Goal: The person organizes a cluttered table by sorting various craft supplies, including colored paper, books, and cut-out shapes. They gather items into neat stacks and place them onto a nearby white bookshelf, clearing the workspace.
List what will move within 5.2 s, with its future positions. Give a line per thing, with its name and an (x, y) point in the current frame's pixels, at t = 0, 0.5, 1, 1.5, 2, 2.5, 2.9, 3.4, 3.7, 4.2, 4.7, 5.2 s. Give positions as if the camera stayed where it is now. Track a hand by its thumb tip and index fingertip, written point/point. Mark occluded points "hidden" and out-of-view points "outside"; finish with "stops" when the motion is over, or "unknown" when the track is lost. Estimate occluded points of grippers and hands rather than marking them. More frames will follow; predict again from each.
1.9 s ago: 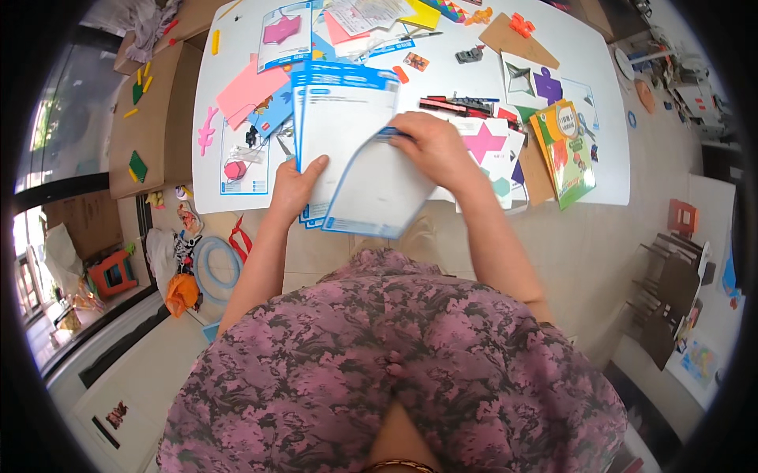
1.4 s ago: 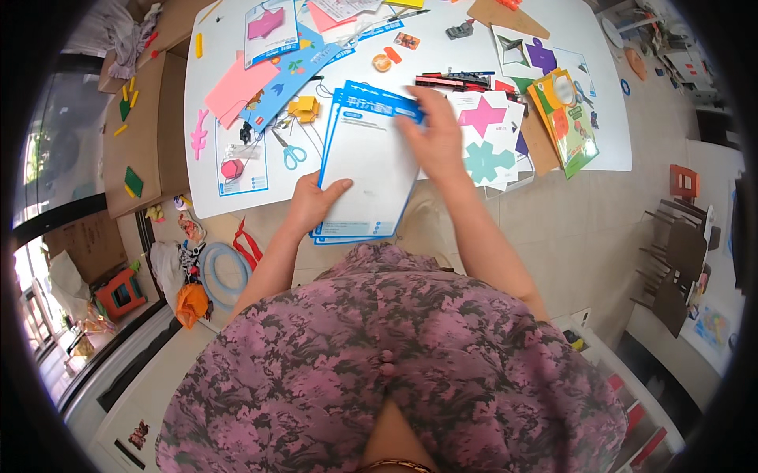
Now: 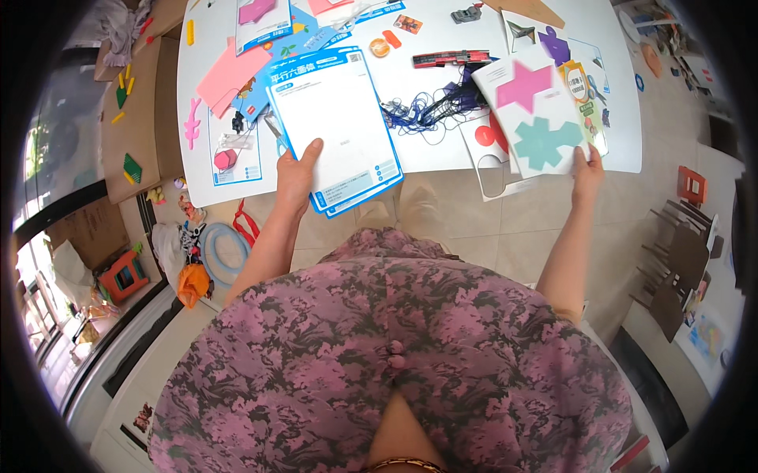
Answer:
stack of blue-bordered cards: (335, 134) (335, 135) (345, 131) (337, 134) (350, 130) (356, 120) (363, 124) (361, 125) (407, 104) (457, 146) (480, 149) (526, 162)
blue-bordered parallelepiped card: (333, 128) (333, 132) (343, 128) (337, 130) (350, 126) (356, 116) (364, 119) (360, 122) (406, 102) (458, 144) (479, 146) (525, 160)
white sheet with pink and teal shapes: (533, 112) (562, 117) (583, 117) (603, 130) (595, 119) (619, 140) (594, 89) (539, 59) stops
left hand: (320, 141)/(319, 138) (320, 142)/(318, 141) (329, 139)/(326, 138) (323, 143)/(320, 140) (333, 138)/(326, 135) (342, 136)/(337, 133) (348, 134)/(343, 132) (341, 136)/(337, 134) (386, 120)/(380, 117) (437, 162)/(429, 155) (471, 162)/(455, 160) (527, 177)/(516, 174)
right hand: (574, 147)/(578, 142) (578, 157)/(575, 154) (586, 160)/(579, 154) (608, 172)/(602, 162) (608, 161)/(599, 158) (620, 183)/(610, 177) (591, 139)/(580, 135) (591, 188)/(584, 193) (583, 173)/(576, 178) (610, 189)/(604, 189) (613, 90)/(612, 92) (585, 59)/(585, 42)

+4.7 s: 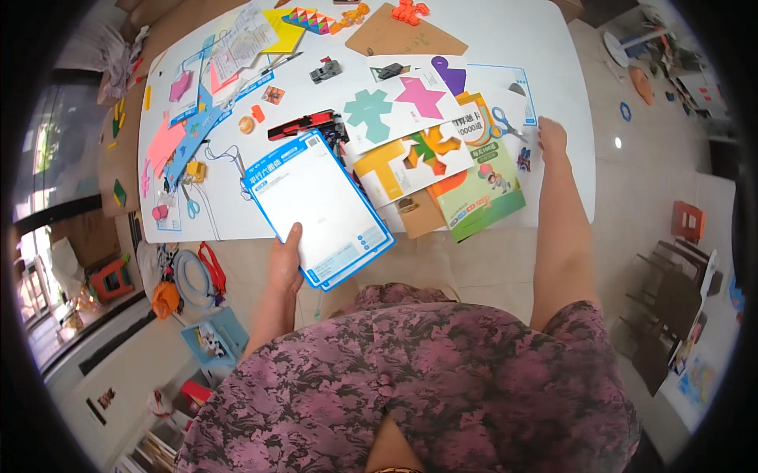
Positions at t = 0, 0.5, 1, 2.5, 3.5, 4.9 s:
stack of blue-bordered cards: (320, 210) (367, 221) (369, 219) (310, 264) (315, 273) (325, 251)
blue-bordered parallelepiped card: (319, 208) (366, 219) (369, 218) hidden hidden hidden
blue-bordered pyramid card: (500, 97) (496, 94) (500, 102) (301, 262) (308, 268) (320, 245)
green and orange workbook with brown paper: (471, 177) (471, 177) (471, 177) (471, 177) (466, 157) (529, 144)
left hand: (298, 226)/(299, 222) (357, 238)/(355, 234) (361, 234)/(363, 234) (303, 288)/(304, 279) (305, 291)/(306, 281) (315, 276)/(313, 267)
right hand: (537, 117)/(540, 120) (498, 85)/(500, 65) (506, 85)/(507, 75) (359, 239)/(360, 228) (454, 196)/(443, 200) (549, 196)/(544, 202)

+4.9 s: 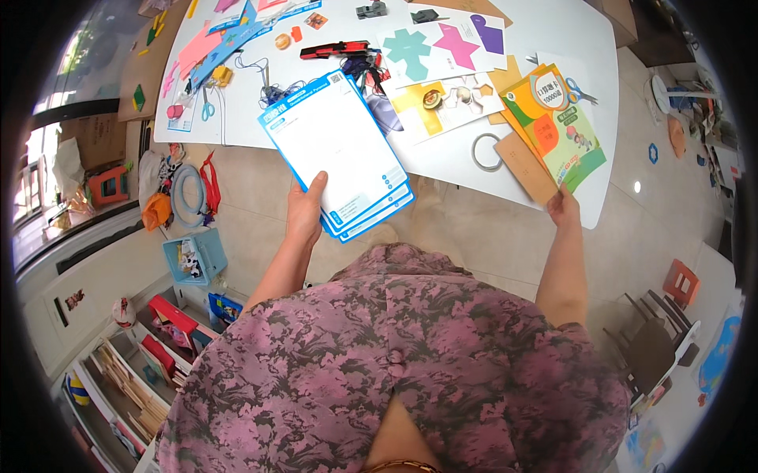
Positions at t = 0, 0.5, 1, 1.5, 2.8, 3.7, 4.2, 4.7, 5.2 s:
stack of blue-bordered cards: (338, 156) (340, 163) (281, 165) (246, 173) (180, 105) (186, 74) (178, 89) (184, 77) (184, 73)
blue-bordered pyramid card: (335, 148) (334, 155) (277, 157) (248, 179) (180, 112) (189, 76) (180, 90) (186, 77) hidden
blue-bordered card with flat pink net: outside outside outside outside outside outside (240, 2) (204, 10) (174, 64)
left hand: (321, 175)/(321, 172) (317, 175)/(318, 171) (272, 186)/(269, 178) (230, 167)/(239, 159) (170, 137)/(175, 132) (178, 105)/(184, 101) (171, 112)/(176, 109) (175, 97)/(181, 95) (173, 100)/(181, 94)
right hand: (563, 181)/(557, 185) (449, 119)/(438, 123) (307, 170)/(312, 158) (281, 152)/(261, 149) (187, 112)/(193, 105) (197, 67)/(205, 64) (259, 18)/(261, 24) (237, 19)/(236, 20) (206, 84)/(211, 85)

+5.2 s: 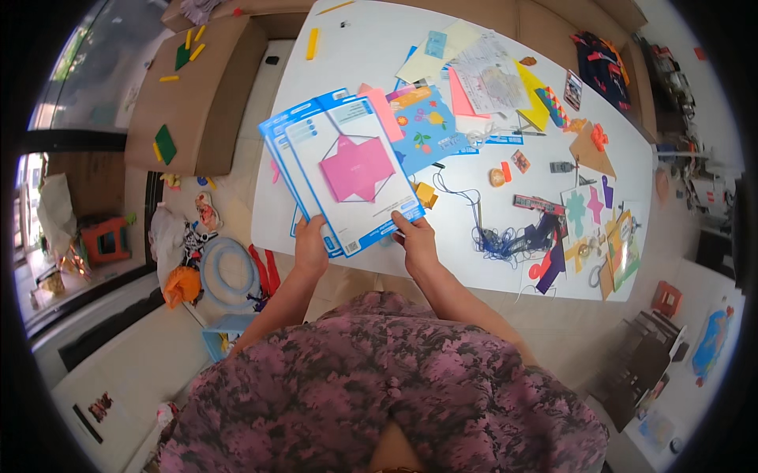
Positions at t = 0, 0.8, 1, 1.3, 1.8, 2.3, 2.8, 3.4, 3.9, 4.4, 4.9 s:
stack of blue-bordered cards: (332, 173) (312, 172) (301, 164) (298, 176) (294, 185) (296, 183) (297, 184) (299, 185) (299, 186) (301, 178) (301, 170)
blue-bordered card with flat pink net: (354, 173) (319, 170) (306, 164) (302, 175) (299, 179) (302, 179) stops
cream paper strip: (429, 54) (429, 54) (429, 54) (429, 54) (404, 45) stops
scribbled white papers: (491, 77) (491, 77) (491, 77) (491, 77) (491, 77) (492, 77) (487, 63) (481, 56) stops
blue-bordered white card: hidden hidden hidden hidden (429, 83) (429, 83) (430, 94) (437, 101) (431, 109) (448, 95) (490, 116)
blue-bordered sheet with red diagrams: hidden hidden hidden hidden hidden (434, 70) (429, 72) (434, 72) (439, 78) (444, 78) (503, 69)
left hand: (320, 217)/(326, 206) (314, 209)/(312, 198) (302, 206)/(298, 197) (293, 217)/(289, 208) (298, 226)/(294, 219) (299, 225)/(298, 219) (300, 225)/(298, 220) (301, 226)/(299, 220) (302, 226)/(300, 219) (301, 219)/(299, 209) (298, 217)/(297, 205)
right hand: (395, 214)/(396, 213) (368, 207)/(368, 205) (381, 191)/(381, 190) (427, 85)/(449, 79) (404, 87)/(400, 75) (457, 86)/(455, 76) (446, 90)/(448, 62) (444, 90)/(453, 66) (446, 95)/(456, 83) (485, 90)/(490, 87) (554, 122)/(552, 118)

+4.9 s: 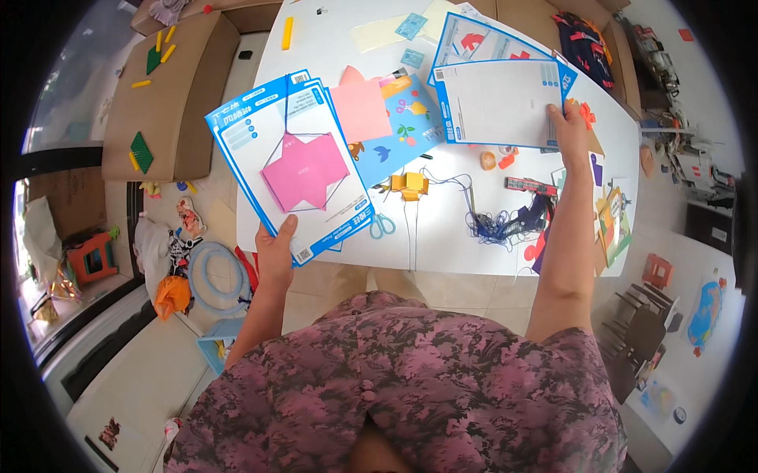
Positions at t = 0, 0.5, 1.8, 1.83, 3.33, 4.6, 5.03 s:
stack of blue-bordered cards: (293, 166) (315, 152) (415, 193) (413, 189) (320, 190) (313, 165) (291, 177)
blue-bordered card with flat pink net: (302, 174) (324, 165) (403, 220) (401, 217) (328, 206) (289, 179) (278, 186)
blue-bordered white card: (497, 103) (476, 179) (487, 197) (480, 193) hidden hidden hidden
blue-bordered sheet with red diagrams: (497, 53) (476, 136) (483, 159) stops
blue-bordered white card: hidden (466, 78) (466, 78) (466, 78) (467, 73) (383, 119) (331, 153)
left hand: (293, 217)/(290, 204) (304, 207)/(303, 195) (346, 222)/(357, 196) (342, 223)/(352, 195) (312, 241)/(304, 224) (295, 224)/(290, 193) (274, 228)/(267, 206)
right hand: (552, 106)/(549, 103) (516, 181)/(522, 180) (482, 179)/(479, 168) (476, 183)/(472, 171) (468, 79)/(461, 68) (433, 167)/(433, 157) (366, 211)/(357, 203)

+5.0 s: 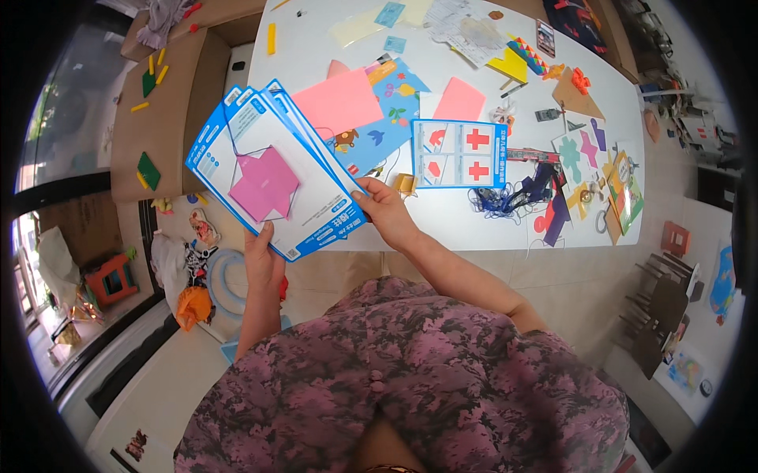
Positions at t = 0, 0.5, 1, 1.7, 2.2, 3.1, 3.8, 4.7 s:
stack of blue-bordered cards: (280, 170) (253, 199) (253, 211) (239, 222) (253, 237) (242, 207) (246, 196) (253, 198)
blue-bordered card with flat pink net: (270, 181) (241, 206) (249, 212) (242, 227) (260, 240) (254, 211) (255, 203) (256, 205)
blue cartoon sticker sheet: (381, 115) (375, 124) (387, 99) (422, 127) stops
large pink paper sheet: (340, 102) (340, 102) (338, 99) (365, 71) stops
blue-bordered card with pink hexagonal box: (317, 205) (317, 205) (317, 205) (300, 179) (292, 180) (244, 134) (267, 227) (570, 294)
left hand: (270, 221)/(262, 202) (245, 242)/(237, 226) (251, 251)/(243, 239) (246, 262)/(236, 252) (266, 271)/(255, 264) (252, 251)/(240, 241) (246, 245)/(235, 231) (257, 249)/(244, 225)
right hand: (354, 194)/(346, 188) (380, 162)/(383, 165) (403, 117)/(406, 127) (347, 140)/(341, 126) (327, 148)/(310, 137) (394, 71)/(391, 62) (450, 119)/(448, 110) (587, 138)/(592, 123)

